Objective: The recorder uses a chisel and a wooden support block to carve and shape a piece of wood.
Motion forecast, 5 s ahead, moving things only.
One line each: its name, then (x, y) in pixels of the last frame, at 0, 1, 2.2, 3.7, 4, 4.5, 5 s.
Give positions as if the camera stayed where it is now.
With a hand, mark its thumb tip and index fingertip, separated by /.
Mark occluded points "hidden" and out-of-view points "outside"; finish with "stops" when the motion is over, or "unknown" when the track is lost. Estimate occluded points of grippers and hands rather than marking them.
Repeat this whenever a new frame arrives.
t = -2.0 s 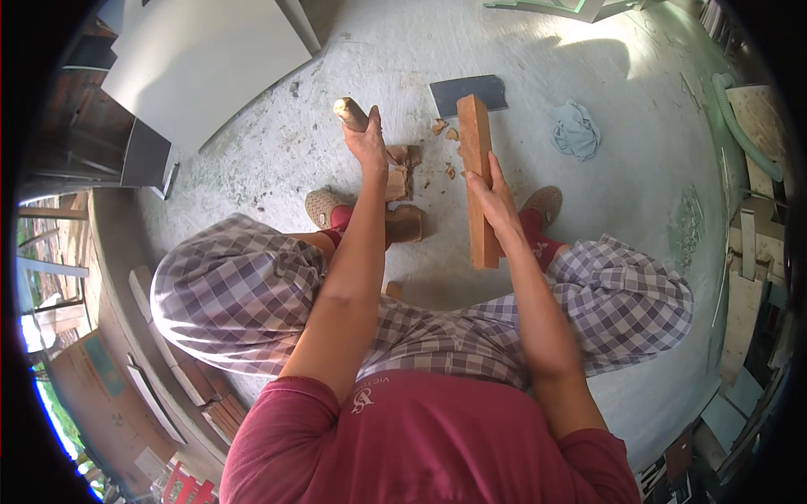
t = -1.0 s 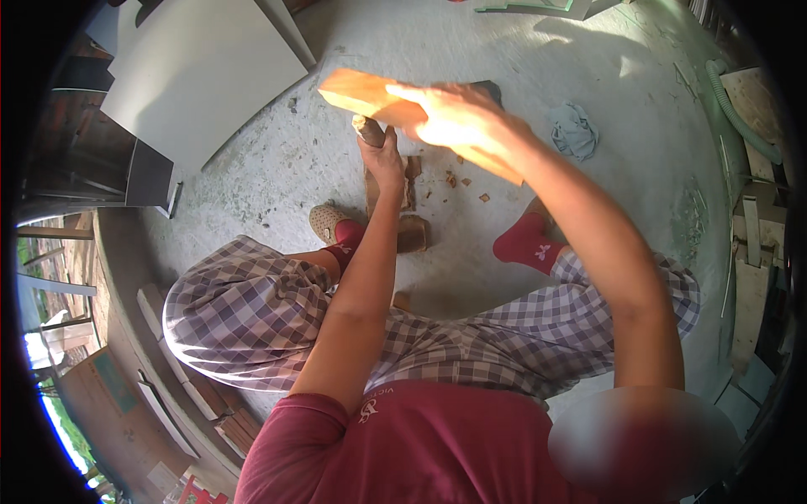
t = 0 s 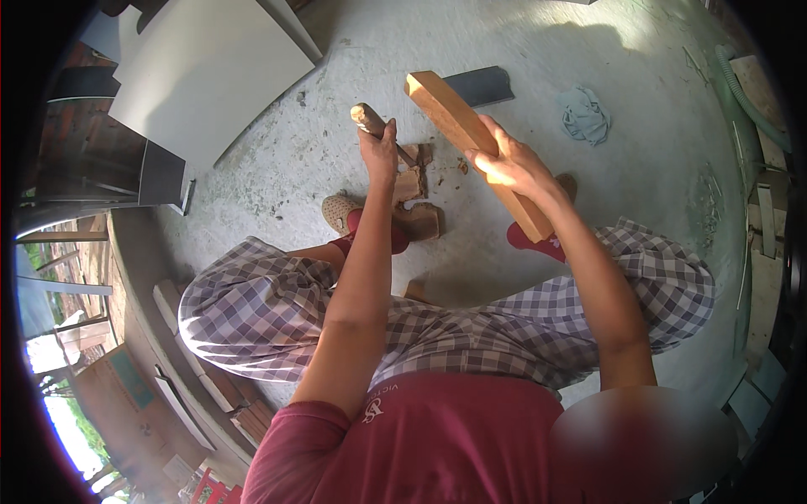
wooden-handled chisel: (382, 135) (403, 154) (409, 153) (357, 145) (374, 156) (370, 169) (361, 169)
long rectangular wooden block: (480, 150) (476, 134) (419, 111) (484, 131) (483, 135) (477, 141) (480, 142)
left hand: (391, 122)/(377, 124) (418, 148)/(406, 145) (427, 150)/(416, 140) (364, 125)/(361, 130) (374, 135)/(372, 142) (358, 151)/(365, 157) (345, 151)/(343, 160)
right hand: (470, 155)/(486, 117) (468, 141)/(490, 97) (442, 171)/(444, 95) (477, 140)/(494, 98) (475, 144)/(492, 101) (470, 151)/(487, 107) (472, 150)/(490, 109)

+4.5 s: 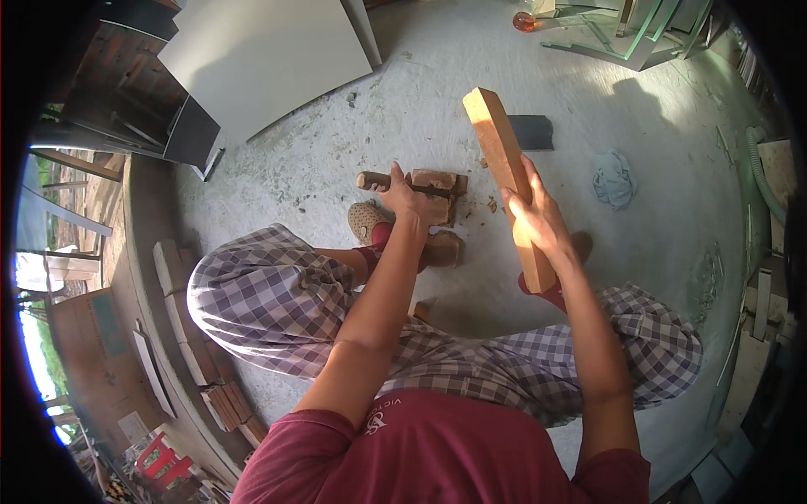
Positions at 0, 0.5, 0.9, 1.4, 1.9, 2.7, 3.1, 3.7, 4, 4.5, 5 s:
wooden-handled chisel: (401, 186) (392, 184) (410, 153) (433, 145) (439, 142) (445, 144) (451, 146) (454, 142) stops
long rectangular wooden block: (513, 185) (515, 186) (511, 188) (517, 187) (516, 186) (522, 171) (500, 164) (523, 155) (521, 142) (525, 133) (530, 131)
left hand: (393, 167)/(398, 174) (382, 164)/(376, 171) (423, 141)/(409, 139) (450, 140)/(437, 137) (457, 138)/(441, 134) (465, 142)/(448, 137) (472, 143)/(462, 137) (475, 144)/(465, 135) (477, 144)/(467, 138) (475, 142)/(463, 138) (471, 144)/(460, 140)
right hand: (505, 193)/(528, 155) (508, 193)/(530, 157) (502, 195)/(524, 160) (509, 193)/(531, 158) (508, 193)/(530, 158) (514, 181)/(538, 144) (494, 179)/(514, 131) (510, 154)/(530, 111) (510, 150)/(542, 101) (514, 141)/(546, 94) (516, 138)/(551, 93)

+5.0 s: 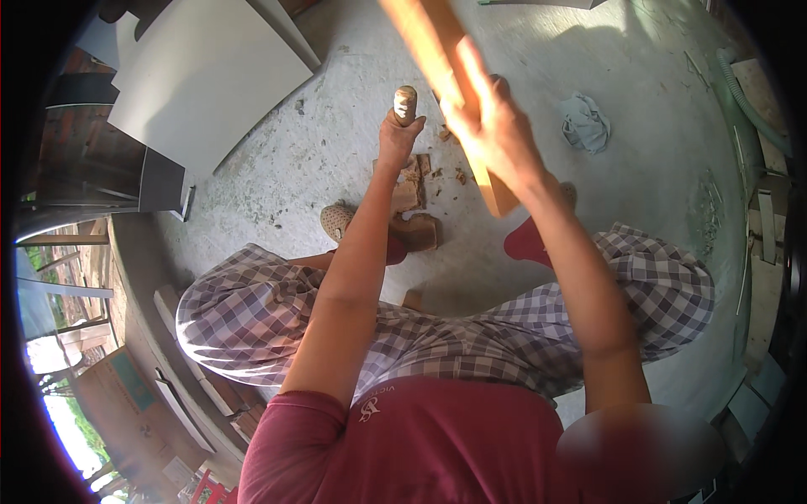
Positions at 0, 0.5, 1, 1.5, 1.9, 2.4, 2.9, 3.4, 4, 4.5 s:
wooden-handled chisel: (405, 120) (400, 121) (389, 127) (347, 143) (374, 135) (387, 133) (396, 128) (393, 130) (390, 128) (366, 134)
long rectangular wooden block: (460, 91) (453, 92) (463, 147) (478, 136) (484, 138) (480, 144) (477, 63) (459, 73) (481, 126) (544, 102)
left hand: (421, 120)/(410, 119) (419, 121)/(410, 118) (406, 124)/(399, 122) (347, 123)/(346, 130) (384, 119)/(381, 124) (401, 124)/(395, 127) (413, 126)/(405, 128) (411, 126)/(403, 128) (406, 122)/(394, 123) (376, 123)/(366, 128)
right hand: (446, 103)/(474, 46) (441, 108)/(463, 49) (448, 150)/(463, 109) (466, 140)/(484, 101) (471, 140)/(490, 103) (470, 147)/(486, 108) (448, 80)/(474, 0) (428, 69)/outside (477, 126)/(489, 94) (554, 87)/(541, 83)

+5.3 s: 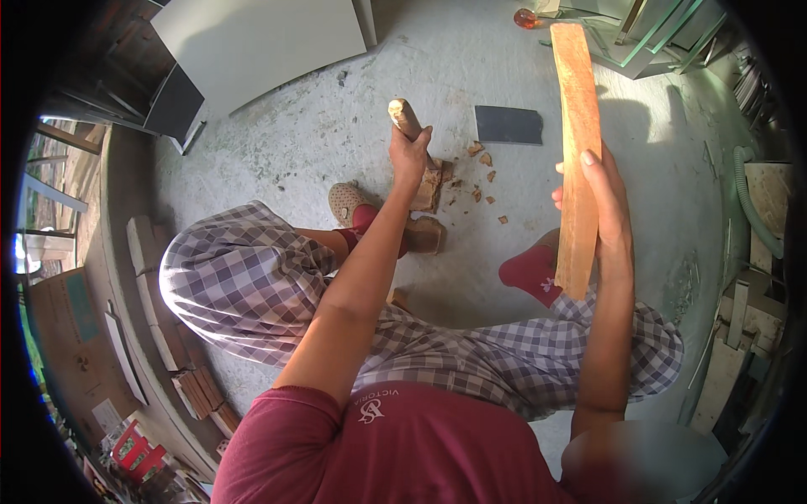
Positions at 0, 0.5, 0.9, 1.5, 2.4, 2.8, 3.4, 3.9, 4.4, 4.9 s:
wooden-handled chisel: (411, 132) (421, 142) (419, 138) (413, 147) (404, 136) (411, 130) (403, 130) (410, 127) (423, 134) (429, 135)
long rectangular wooden block: (581, 159) (452, 137) (452, 92) (441, 133) (550, 168) (538, 160) (550, 165) (578, 207) (571, 204) (565, 200)
left hand: (429, 129)/(413, 123) (436, 131)/(423, 125) (435, 135)/(420, 129) (432, 131)/(421, 122) (415, 132)/(401, 136) (424, 125)/(408, 127) (417, 127)/(404, 121) (423, 119)/(414, 120) (439, 135)/(425, 130) (446, 136)/(430, 131)
right hand: (590, 150)/(575, 138) (438, 137)/(438, 77) (423, 91)/(430, 38) (422, 133)/(413, 86) (562, 151)/(546, 162) (555, 142)/(534, 153) (577, 157)/(545, 162) (604, 194)/(570, 194) (595, 190)/(563, 194) (582, 186)/(565, 183)

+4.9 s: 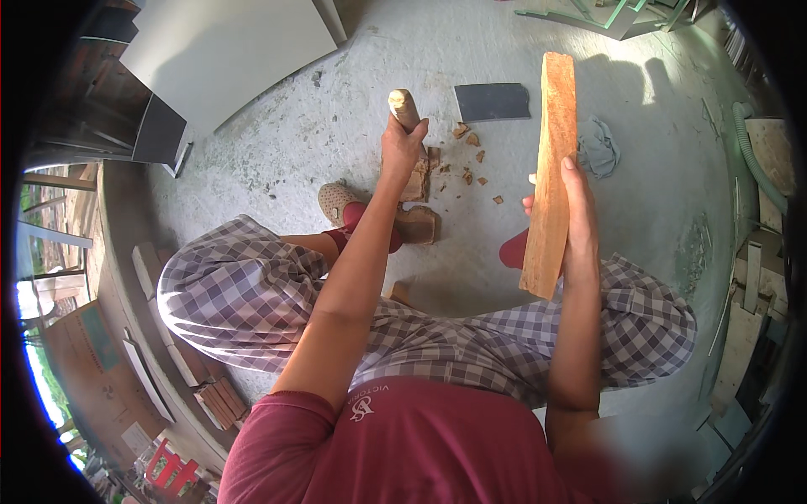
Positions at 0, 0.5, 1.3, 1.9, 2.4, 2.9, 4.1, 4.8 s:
wooden-handled chisel: (409, 122) (425, 126) (426, 122) stops
long rectangular wooden block: (554, 174) (543, 176) (540, 169) (513, 116) (487, 162) (485, 164) stops
left hand: (425, 122)/(409, 118) (440, 126)/(423, 121) (441, 121)/(422, 119) (449, 122)/(431, 119) stops
right hand: (569, 157)/(553, 155) (552, 162)/(539, 160) (552, 157)/(540, 152) (508, 137)/(534, 93) (482, 175)/(497, 128) (481, 173)/(495, 127) (476, 178)/(491, 134) (474, 187)/(489, 135)

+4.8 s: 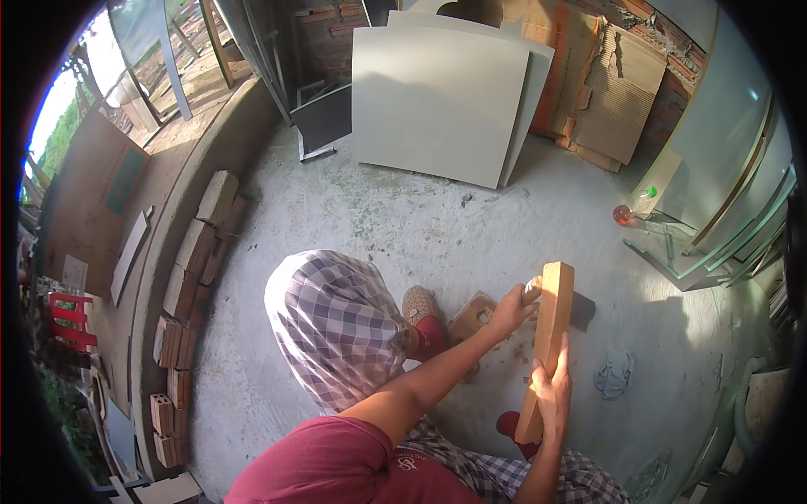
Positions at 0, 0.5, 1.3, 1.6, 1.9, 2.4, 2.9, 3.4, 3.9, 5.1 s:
wooden-handled chisel: (526, 297) (519, 291) (529, 292) (529, 295) (528, 280) (517, 285) (524, 293) (523, 292) (530, 295) (530, 286)
long rectangular wooden block: (549, 352) (545, 348) (600, 336) (559, 342) (576, 343) (571, 338) (565, 334) (558, 336) (558, 343) (606, 301)
left hand: (536, 306)/(523, 297) (527, 301)/(521, 290) (538, 304)/(527, 292) (538, 307)/(529, 295) (540, 292)/(530, 280) (528, 296)/(517, 286) (533, 303)/(524, 293) (534, 305)/(524, 293) (537, 305)/(532, 294) (532, 304)/(522, 290)
right hand: (536, 366)/(564, 337) (537, 359)/(566, 332) (587, 334)/(629, 313) (553, 343)/(582, 319) (569, 344)/(600, 325) unknown

